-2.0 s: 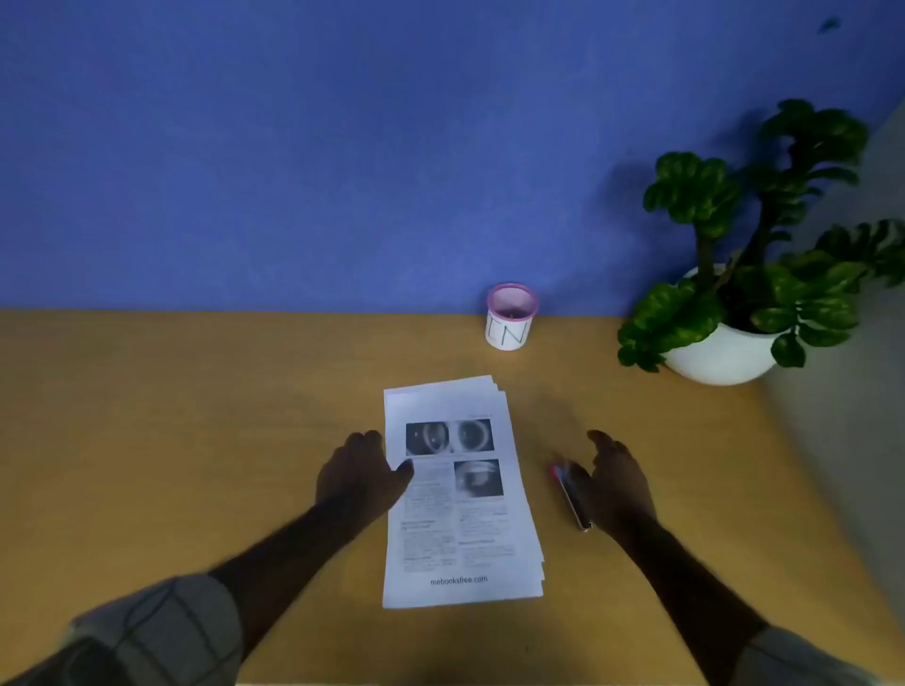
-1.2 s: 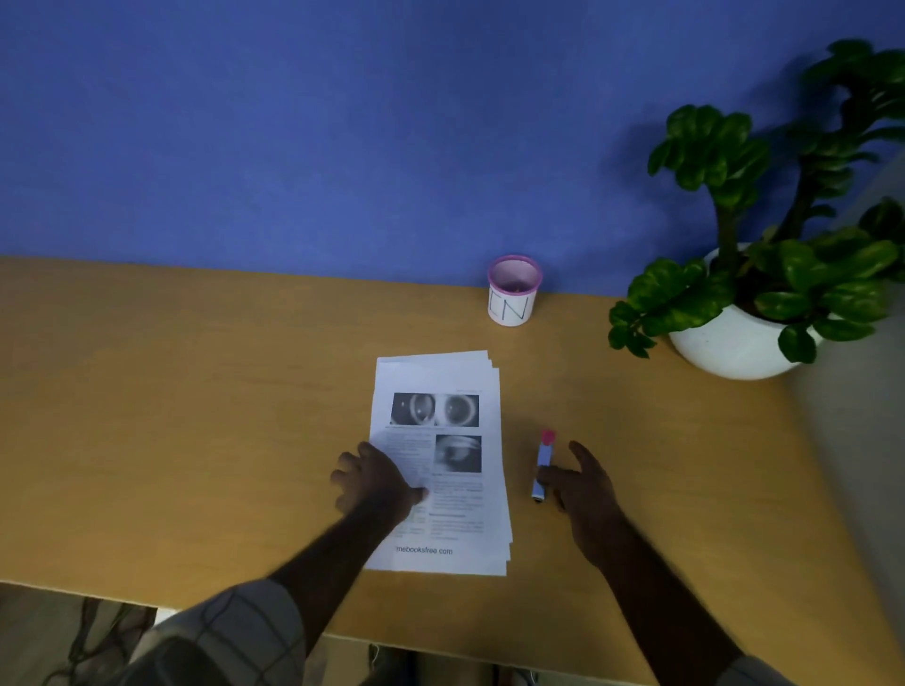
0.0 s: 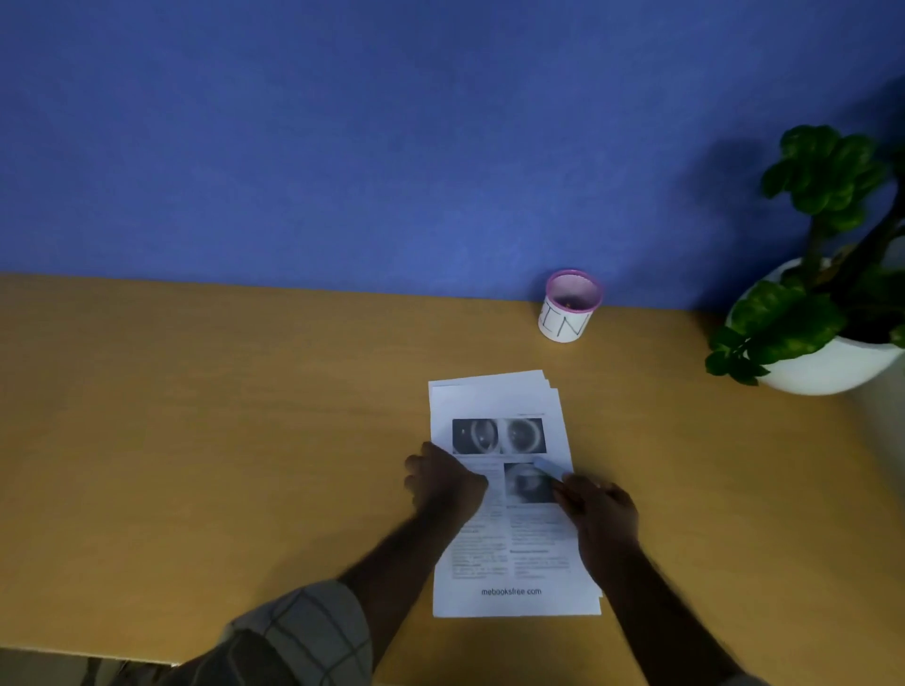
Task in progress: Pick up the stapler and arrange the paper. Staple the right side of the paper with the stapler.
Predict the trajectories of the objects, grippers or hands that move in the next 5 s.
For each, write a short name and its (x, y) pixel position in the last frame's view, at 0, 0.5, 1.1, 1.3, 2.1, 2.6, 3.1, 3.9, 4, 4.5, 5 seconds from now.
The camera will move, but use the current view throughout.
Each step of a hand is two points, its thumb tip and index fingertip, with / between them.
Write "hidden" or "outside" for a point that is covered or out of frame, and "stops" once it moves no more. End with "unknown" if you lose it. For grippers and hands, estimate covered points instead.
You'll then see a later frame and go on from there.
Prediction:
stack of printed papers: (506, 489) (508, 494) (518, 492) (488, 444) (456, 445) (462, 456) (470, 450) stops
small blue and pink stapler: (554, 472) (554, 476) (579, 480) (588, 468) (617, 483) (611, 488) (588, 488) (578, 484) stops
left hand: (475, 481)/(436, 456) (475, 461)/(465, 462) (485, 463)/(481, 458) (459, 418)/(458, 410) (472, 482)/(489, 454) (544, 492)/(544, 447) (553, 500)/(555, 454) (561, 502)/(561, 453) stops
right hand: (560, 478)/(564, 482) (560, 480)/(565, 477) (581, 469)/(567, 475) (589, 460)/(571, 470) (610, 495)/(602, 479) (605, 483)/(599, 469) (599, 499)/(585, 478) (594, 498)/(582, 476) (593, 497)/(580, 474) (589, 502)/(578, 477) (586, 508)/(576, 481)

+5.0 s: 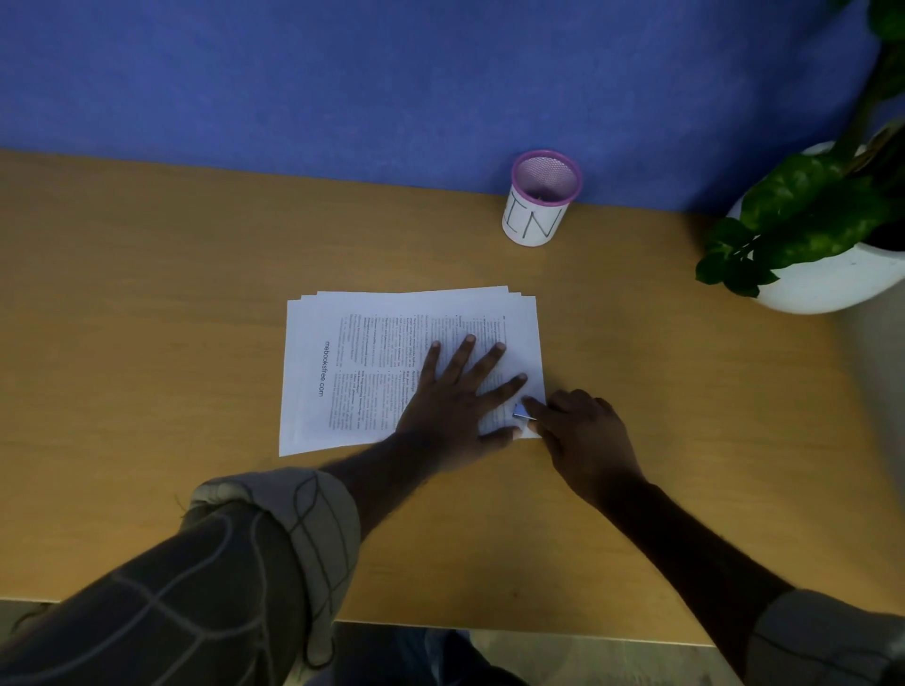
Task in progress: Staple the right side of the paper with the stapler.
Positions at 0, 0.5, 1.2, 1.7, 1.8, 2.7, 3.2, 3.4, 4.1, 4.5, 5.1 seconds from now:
stack of printed papers: (413, 368) (413, 402) stops
small blue and pink stapler: (525, 412) (537, 439) (528, 439) (535, 440) (533, 439) (531, 440) (527, 441) (531, 442) (528, 448) stops
left hand: (512, 430)/(516, 373) (516, 459)/(518, 401) (519, 458)/(518, 399) (519, 460)/(520, 401) (519, 460)/(520, 402) (520, 460)/(521, 402) (518, 460)/(519, 402) (519, 461)/(521, 400) (516, 452)/(522, 400) (509, 434)/(522, 399) (511, 433)/(519, 400)
right hand: (539, 432)/(530, 403) (554, 454)/(542, 428) (549, 450)/(535, 427) (555, 451)/(540, 426) (552, 451)/(536, 427) (551, 447)/(530, 425) (547, 450)/(525, 429) (540, 452)/(524, 428) (542, 456)/(529, 439) (536, 450)/(528, 437) (533, 446)/(523, 435)

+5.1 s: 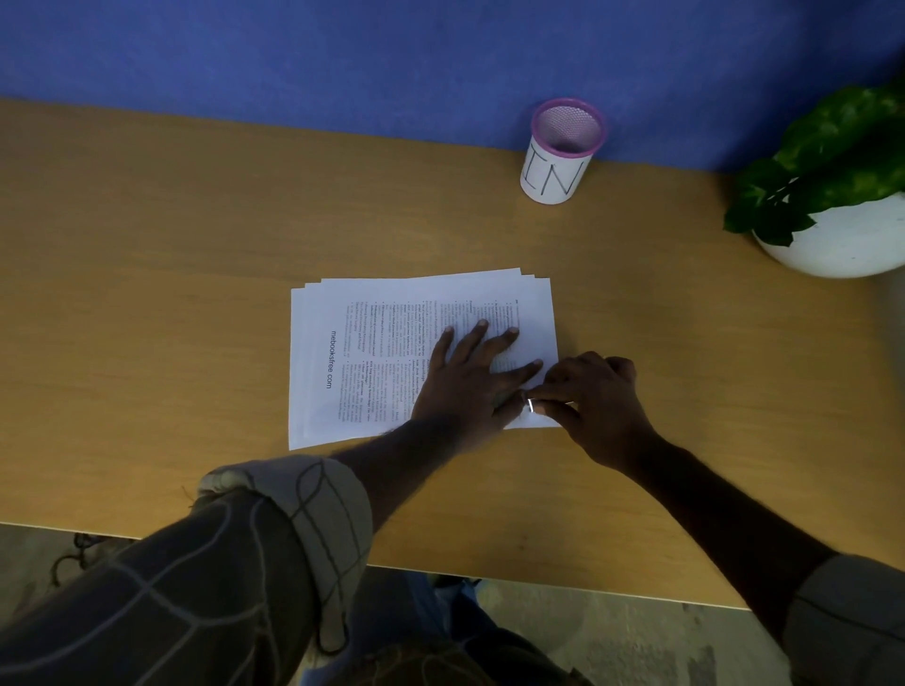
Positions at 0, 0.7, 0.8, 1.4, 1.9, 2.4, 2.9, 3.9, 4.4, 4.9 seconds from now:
small blue and pink stapler: (534, 406) (556, 403) (555, 402) (543, 407) (544, 416) (541, 410) (547, 413) (540, 399) stops
right hand: (543, 405)/(534, 393) (565, 408)/(554, 388) (561, 408)/(552, 390) (551, 412)/(541, 397) (557, 426)/(544, 402) (554, 417)/(543, 398) (566, 423)/(558, 398) (560, 412)/(552, 388) (556, 413)/(548, 387) (551, 401)/(546, 379)

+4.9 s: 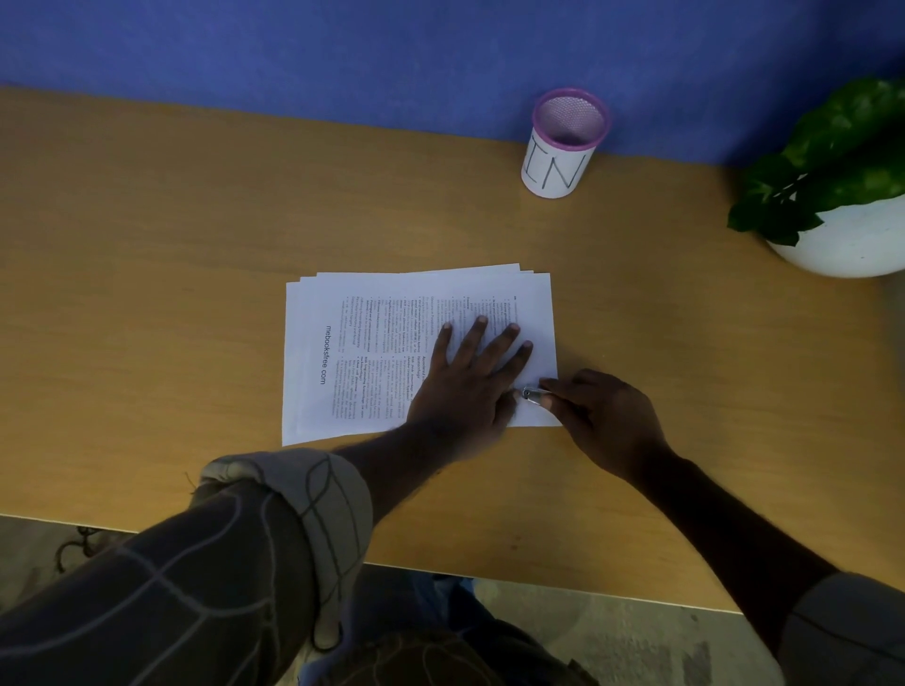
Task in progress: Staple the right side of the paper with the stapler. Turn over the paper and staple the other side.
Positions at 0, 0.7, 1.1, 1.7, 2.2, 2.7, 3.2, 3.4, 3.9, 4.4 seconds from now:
stack of printed papers: (420, 352) (418, 352) (418, 352) (418, 353) (418, 353) (419, 350) (411, 335) (477, 334) (439, 310) (423, 369)
small blue and pink stapler: (537, 396) (544, 394) (537, 400) (552, 399) (584, 381) (594, 368) (596, 384) (614, 424) stops
left hand: (510, 393)/(519, 345) (511, 393)/(522, 347) (507, 391)/(516, 344) (509, 389)/(516, 344) (510, 393)/(512, 342) (493, 429)/(508, 342) (473, 361)/(505, 317) (477, 330)/(512, 311) (436, 182)/(451, 129) (416, 292)/(429, 271)
right hand: (547, 401)/(542, 378) (548, 389)/(538, 370) (542, 403)/(534, 381) (546, 396)/(546, 373) (582, 375)/(583, 359) (593, 360)/(606, 363) (568, 383)/(588, 316) (546, 354)/(569, 287) (544, 320)/(528, 302) (524, 381)/(536, 371)

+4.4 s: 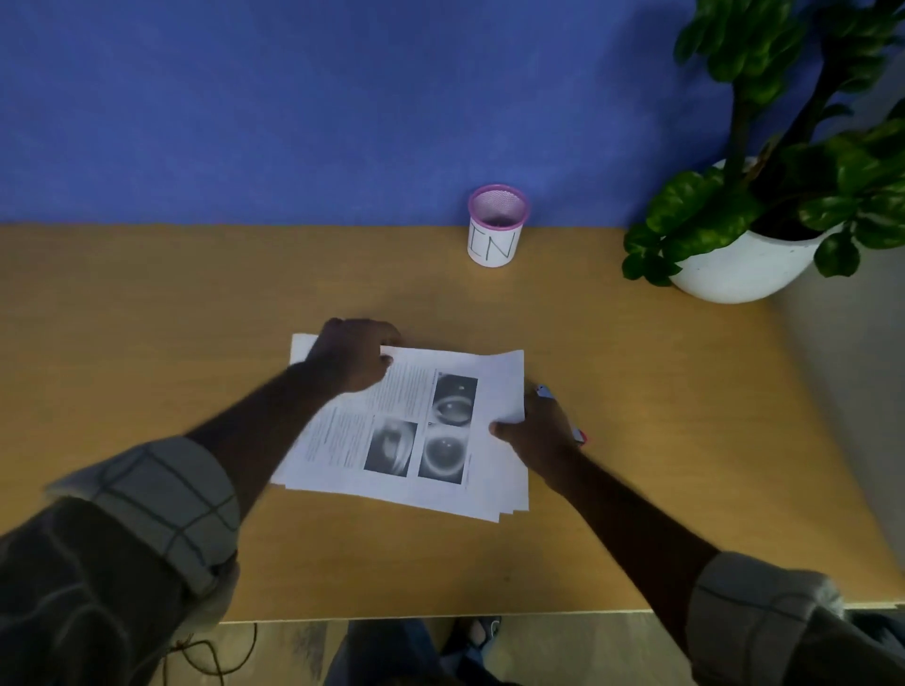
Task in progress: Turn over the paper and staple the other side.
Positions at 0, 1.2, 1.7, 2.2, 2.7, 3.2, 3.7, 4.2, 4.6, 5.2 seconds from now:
stack of printed papers: (403, 424) (384, 437) stops
small blue and pink stapler: (563, 416) (506, 388) (487, 385) (481, 381) (480, 382) (485, 382) (479, 379) (481, 384) (481, 382) (490, 393)
left hand: (390, 357)/(399, 338) (487, 425)/(470, 375) stops
right hand: (493, 422)/(503, 412) (507, 396)/(502, 383) (505, 405)/(496, 387) (499, 400)/(489, 383) (495, 400)/(489, 382) (495, 394)/(490, 378) (492, 392)/(488, 379) (492, 387)/(487, 376) (492, 393)/(486, 379) (506, 408)/(498, 389)

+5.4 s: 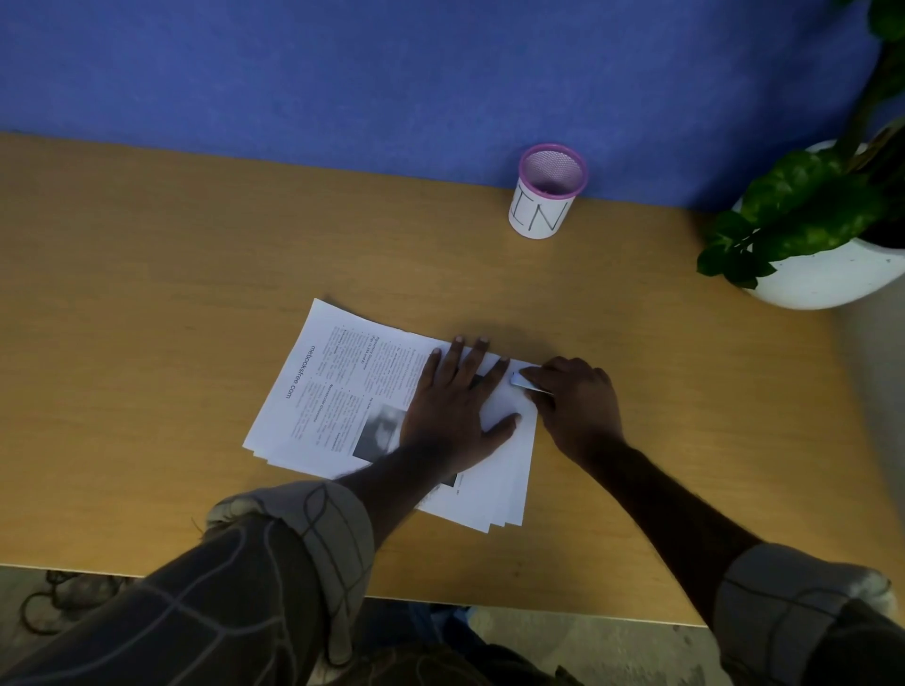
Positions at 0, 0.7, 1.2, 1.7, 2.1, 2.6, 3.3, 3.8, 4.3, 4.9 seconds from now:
small blue and pink stapler: (527, 382) (514, 392) (537, 384) (514, 378) (510, 381) (530, 376) (556, 374) (567, 358) (606, 380) (606, 380)
right hand: (533, 391)/(526, 371) (514, 391)/(507, 376) (539, 392)/(531, 371) (532, 380)/(519, 374) (525, 385)/(511, 372) (535, 380)/(525, 364) (554, 383)/(549, 366) (570, 354)/(571, 351) (514, 374)/(523, 366) (516, 364)/(522, 369)

